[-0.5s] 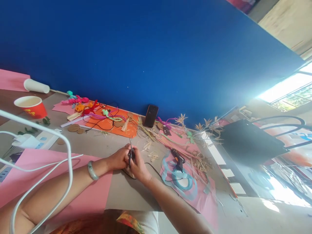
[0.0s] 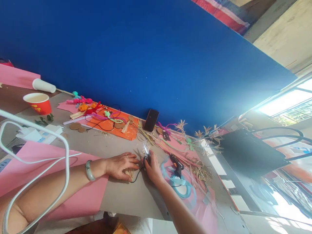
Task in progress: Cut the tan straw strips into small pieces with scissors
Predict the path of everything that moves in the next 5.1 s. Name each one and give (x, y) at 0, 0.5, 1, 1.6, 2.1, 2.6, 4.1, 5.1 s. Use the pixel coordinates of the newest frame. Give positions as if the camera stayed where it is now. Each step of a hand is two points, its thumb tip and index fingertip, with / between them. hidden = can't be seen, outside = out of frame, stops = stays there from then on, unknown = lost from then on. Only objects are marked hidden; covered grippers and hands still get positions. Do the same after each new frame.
black-handled scissors: (147, 155) (135, 149) (154, 144) (149, 150) (148, 150) (144, 151) (141, 156) (142, 156)
bunch of tan straw strips: (129, 174) (129, 181) (132, 182) (131, 174) stops
small tan straw strip: hidden hidden hidden (142, 152) (138, 153) (134, 152) (128, 143) (128, 144)
left hand: (131, 182)/(139, 171) (127, 195)/(135, 182) (132, 192)/(138, 184) (136, 172)/(138, 170) (136, 166)/(134, 152) (136, 152)/(134, 153) (131, 146)/(129, 147) (132, 146)/(129, 147)
right hand: (145, 159)/(147, 151) (133, 153)/(134, 147) (149, 146)/(147, 146) (149, 153)/(152, 153) (142, 153)/(146, 154) (138, 154)/(143, 155) (140, 162)/(148, 161) (140, 162)/(150, 162)

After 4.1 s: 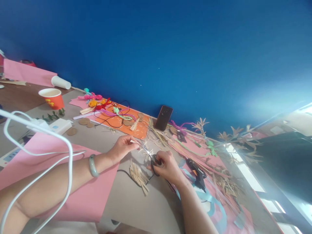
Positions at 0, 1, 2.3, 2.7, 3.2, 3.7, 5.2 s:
small tan straw strip: (137, 142) (137, 143) (140, 143) (142, 147) stops
left hand: (139, 145)/(137, 146) (140, 145)/(138, 147) (140, 147)/(136, 147) (142, 152)/(138, 152) (142, 153)/(138, 153) (142, 153)/(138, 153) (140, 147)/(138, 148)

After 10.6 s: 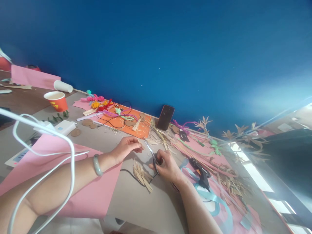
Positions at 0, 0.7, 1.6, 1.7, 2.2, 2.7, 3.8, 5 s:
black-handled scissors: (154, 157) (173, 145) (170, 142) (168, 145) (154, 153) (153, 154) (164, 150) (161, 151)
small tan straw strip: hidden hidden hidden (163, 147) (147, 153) (143, 144) (149, 158) (145, 144)
left hand: (142, 145)/(140, 147) (140, 162)/(142, 163) (146, 158)/(145, 162) (146, 155)/(147, 156) (147, 151)/(145, 152) (142, 145)/(142, 146) (146, 159)/(146, 160) (144, 148)/(143, 143)
right hand: (151, 164)/(159, 164) (173, 151)/(176, 152) (169, 147)/(172, 149) (164, 148)/(169, 149) (149, 157)/(155, 157) (150, 162)/(159, 161) (151, 157)/(155, 156) (154, 154)/(160, 158)

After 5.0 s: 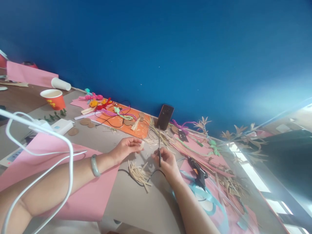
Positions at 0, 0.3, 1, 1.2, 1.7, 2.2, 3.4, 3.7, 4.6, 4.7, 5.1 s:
black-handled scissors: (159, 151) (153, 154) (149, 159) (149, 159) (150, 159) (152, 156) (150, 157) stops
small tan straw strip: (143, 144) (142, 144) (141, 144) (141, 144) (141, 144) (140, 144) (137, 139) (137, 139) (140, 145) (140, 145) (139, 149)
left hand: (143, 148)/(142, 143) (141, 144)/(139, 144) (141, 146)/(139, 145) (142, 146)/(140, 146) (142, 146)/(139, 146) (141, 145)/(138, 145) (139, 140)/(136, 140) (139, 140)/(136, 140) (141, 147)/(141, 147) stops
right hand: (152, 154)/(158, 158) (149, 161)/(158, 161) (146, 164)/(156, 164) (146, 164)/(156, 164) (147, 164)/(156, 165) (149, 162)/(158, 162) (148, 164)/(157, 163) stops

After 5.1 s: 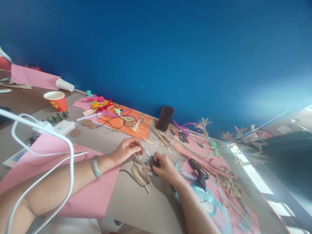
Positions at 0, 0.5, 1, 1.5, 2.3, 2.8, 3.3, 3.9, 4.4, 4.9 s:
black-handled scissors: (150, 159) (150, 159) (155, 153) (154, 153) (149, 157) (149, 158) (152, 154) stops
small tan straw strip: (139, 150) (140, 150) (139, 153) (139, 150) (140, 149) (141, 149) (141, 147) (137, 139) stops
left hand: (143, 148)/(142, 149) (142, 148)/(141, 150) (140, 150)/(137, 150) (141, 148)/(137, 147) (141, 145)/(138, 144) (141, 146)/(139, 146) (142, 144)/(139, 144) (138, 138)/(134, 139) stops
right hand: (149, 166)/(157, 166) (150, 166)/(158, 165) (151, 156)/(159, 162) (151, 156)/(159, 161) (148, 162)/(154, 164) (148, 163)/(155, 165) (149, 160)/(158, 162) stops

